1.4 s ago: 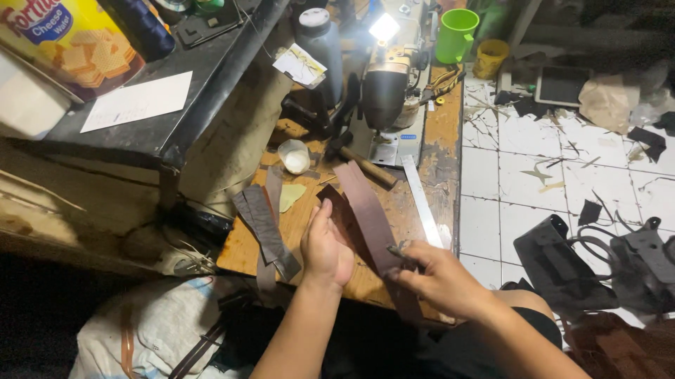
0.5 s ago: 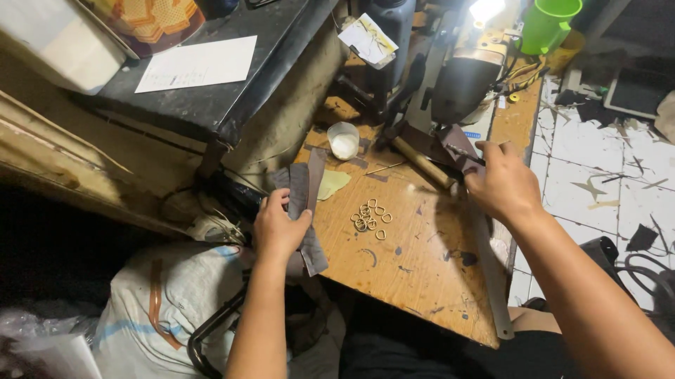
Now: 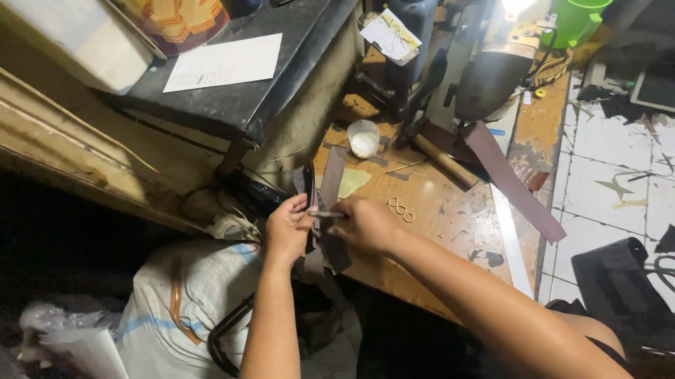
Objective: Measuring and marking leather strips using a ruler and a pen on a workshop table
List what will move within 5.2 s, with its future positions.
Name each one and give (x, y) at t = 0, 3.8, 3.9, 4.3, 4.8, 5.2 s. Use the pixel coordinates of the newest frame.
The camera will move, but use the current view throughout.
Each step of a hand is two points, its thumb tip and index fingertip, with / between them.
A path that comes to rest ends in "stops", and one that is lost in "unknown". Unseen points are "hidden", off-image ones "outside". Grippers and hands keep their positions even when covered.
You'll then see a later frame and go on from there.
short mauve leather strip: hidden (448, 273) (448, 273) (448, 275) (442, 280) (447, 295)
steel ruler: (513, 244) (587, 315) (585, 314) (566, 327) (558, 325) (564, 324)
dark pen: (330, 215) outside outside outside outside outside
right hand: (335, 232)/(333, 216) (595, 373)/(594, 366) (596, 374)/(594, 365) (606, 374)/(605, 369) outside/(607, 366) (618, 369)/(619, 354)

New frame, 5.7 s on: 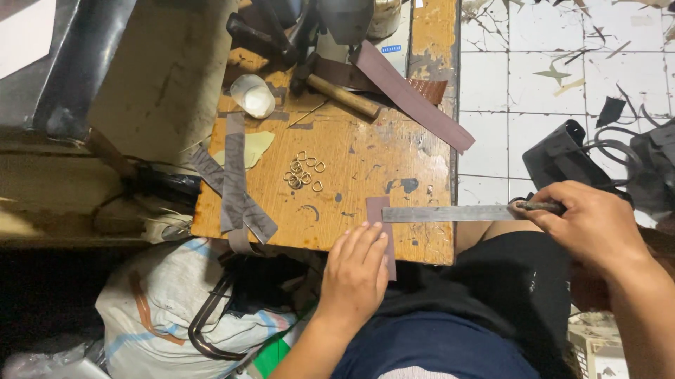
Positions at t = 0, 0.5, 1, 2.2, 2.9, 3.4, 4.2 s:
dark pen: (542, 206) (530, 201) (529, 201) (524, 197) (524, 195) (480, 178) (381, 193)
left hand: (382, 260)/(386, 238) (386, 264)/(389, 227) (387, 264)/(389, 224) (387, 260)/(390, 224) (389, 263)/(390, 223) (394, 268)/(391, 223) (396, 267)/(390, 233)
right hand: (531, 215)/(535, 207) (521, 208)/(528, 202) (523, 208)/(526, 201) (520, 204)/(524, 195) (507, 202)/(521, 193) (455, 175)/(438, 190) (369, 204)/(375, 204)

